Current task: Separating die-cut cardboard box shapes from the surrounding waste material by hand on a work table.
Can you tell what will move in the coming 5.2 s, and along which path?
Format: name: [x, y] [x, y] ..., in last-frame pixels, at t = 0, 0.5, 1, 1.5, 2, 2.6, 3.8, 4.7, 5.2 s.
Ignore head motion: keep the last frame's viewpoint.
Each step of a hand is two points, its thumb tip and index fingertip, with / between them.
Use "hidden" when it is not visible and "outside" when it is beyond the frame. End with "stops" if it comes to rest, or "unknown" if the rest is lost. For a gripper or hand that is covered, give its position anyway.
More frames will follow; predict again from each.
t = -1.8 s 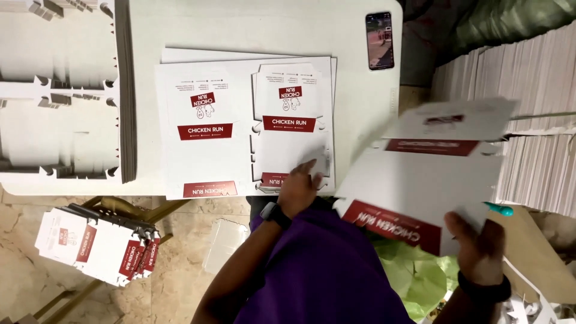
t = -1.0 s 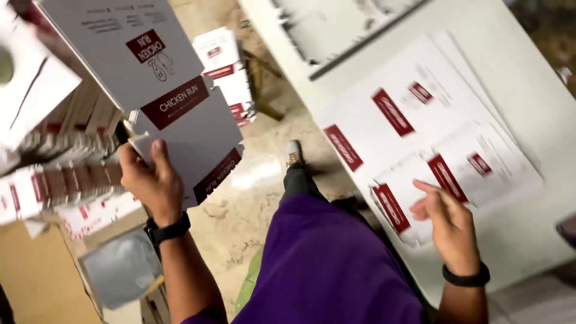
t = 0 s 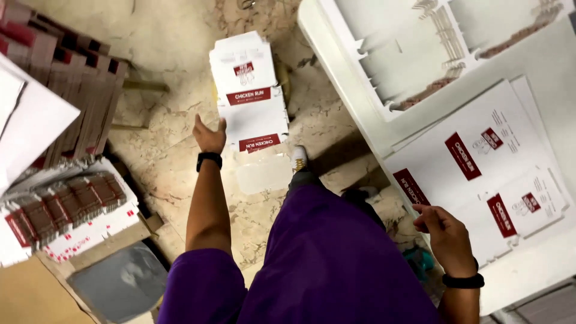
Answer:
stack of die-cut cardboard waste frames: [481, 184] [481, 184] [481, 184] [484, 187] [518, 188] [526, 186] [547, 177] [528, 181] [544, 187]
stack of Chicken Run box blanks: [463, 156] [463, 156] [463, 156] [463, 156] [463, 156] [463, 156] [463, 156] [480, 156] [492, 163]
left hand: [223, 119]/[196, 115] [321, 152]/[316, 134] [481, 188]/[529, 163] [472, 191]/[517, 158] [472, 193]/[506, 157] [475, 191]/[509, 157] [469, 188]/[485, 157] [489, 109]/[488, 81] [518, 108]/[501, 96]
right hand: [426, 208]/[413, 212] [499, 211]/[491, 213] [483, 164]/[484, 174] [493, 168]/[491, 179] [520, 163]/[509, 175] [535, 153]/[526, 167] [558, 174]/[523, 182] [561, 167]/[530, 170] [571, 178]/[535, 183]

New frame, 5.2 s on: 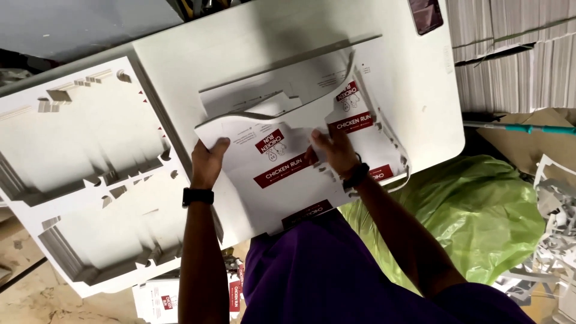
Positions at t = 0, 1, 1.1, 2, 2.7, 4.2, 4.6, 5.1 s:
stack of die-cut cardboard waste frames: [315, 148] [311, 140] [313, 141] [310, 144] [299, 145] [315, 146] [315, 146] [322, 144]
left hand: [230, 136]/[218, 132] [229, 141]/[227, 152] [230, 145]/[228, 155] [218, 144]/[237, 159] [243, 181]/[252, 195] [261, 207]/[248, 210] [269, 215]/[259, 213] [272, 230]/[264, 236]
right hand: [309, 129]/[310, 151] [232, 145]/[242, 154] [240, 146]/[246, 155] [246, 181]/[263, 184] [252, 183]/[266, 185] [277, 223]/[292, 225] [277, 214]/[286, 214] [270, 221]/[283, 218]

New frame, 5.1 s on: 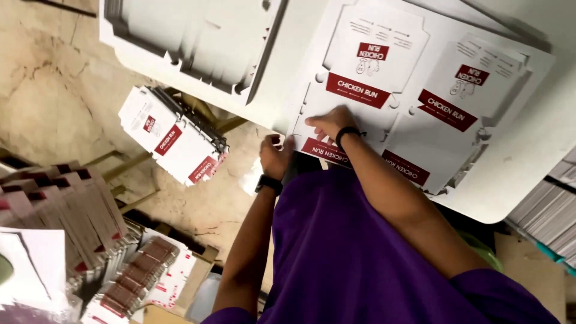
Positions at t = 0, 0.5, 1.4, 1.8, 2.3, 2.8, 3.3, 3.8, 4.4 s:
left hand: [291, 137]/[279, 138] [301, 140]/[294, 143] [306, 150]/[308, 157] [305, 149]/[299, 153] [307, 134]/[299, 147] [317, 149]/[312, 158] [301, 133]/[309, 143] [304, 155]/[319, 163] [328, 172]/[339, 187]
right hand: [306, 121]/[315, 132] [295, 132]/[305, 137] [294, 144]/[311, 150] [297, 147]/[311, 151] [305, 141]/[314, 146] [308, 142]/[314, 128] [319, 141]/[330, 150] [332, 154]/[340, 165] [339, 149]/[345, 157]

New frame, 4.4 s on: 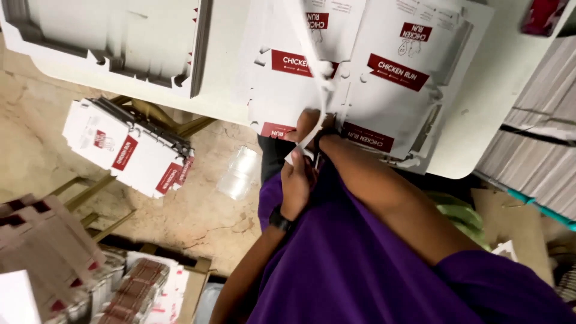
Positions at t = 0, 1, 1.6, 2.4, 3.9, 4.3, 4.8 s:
stack of die-cut cardboard waste frames: [353, 74] [352, 65] [353, 72] [345, 77] [364, 69] [367, 65] [369, 65]
left hand: [293, 152]/[307, 165] [329, 135]/[353, 82] [330, 137]/[352, 82] [324, 137]/[354, 86] [268, 65]/[282, 41] [270, 61]/[281, 40] [271, 54]/[283, 36]
right hand: [302, 127]/[309, 133] [347, 135]/[326, 145] [348, 134]/[327, 145] [332, 138]/[317, 162] [351, 138]/[335, 161] [363, 155]/[362, 159] [442, 111]/[454, 72]

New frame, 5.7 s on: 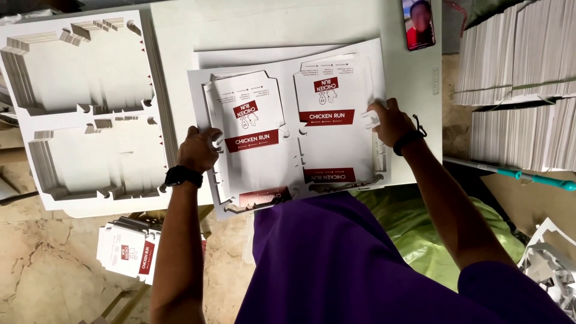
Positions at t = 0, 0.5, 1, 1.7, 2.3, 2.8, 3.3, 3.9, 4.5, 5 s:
stack of die-cut cardboard waste frames: [291, 129] [293, 131] [293, 134] [294, 133] [291, 133] [292, 130] [303, 124] [297, 137] [298, 133] [300, 133]
left hand: [213, 151]/[219, 135] [215, 146]/[220, 132] [215, 146]/[220, 132] [215, 144]/[218, 129] [215, 146]/[218, 131] [210, 136]/[214, 115] [205, 145]/[212, 117] [224, 154]/[227, 135] stops
right hand: [374, 130]/[370, 111] [373, 131]/[369, 112] [377, 133]/[373, 118] [377, 132]/[372, 109] [373, 135]/[367, 115] [383, 121]/[376, 101] [400, 113]/[394, 93] [384, 132]/[381, 110] [387, 128]/[382, 110] [381, 129]/[377, 106]

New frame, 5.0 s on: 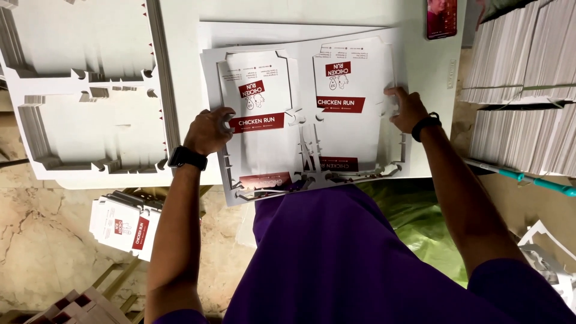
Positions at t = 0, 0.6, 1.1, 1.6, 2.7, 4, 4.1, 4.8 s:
stack of die-cut cardboard waste frames: [307, 117] [307, 117] [302, 114] [327, 115] [364, 128] [309, 117] stops
left hand: [231, 133]/[234, 113] [230, 132]/[233, 113] [230, 119]/[241, 92] [208, 135]/[223, 113] [181, 170]/[200, 125] [225, 131]/[233, 110] stops
right hand: [391, 119]/[389, 94] [394, 119]/[384, 97] [407, 113]/[398, 92] [435, 125]/[415, 98] unknown

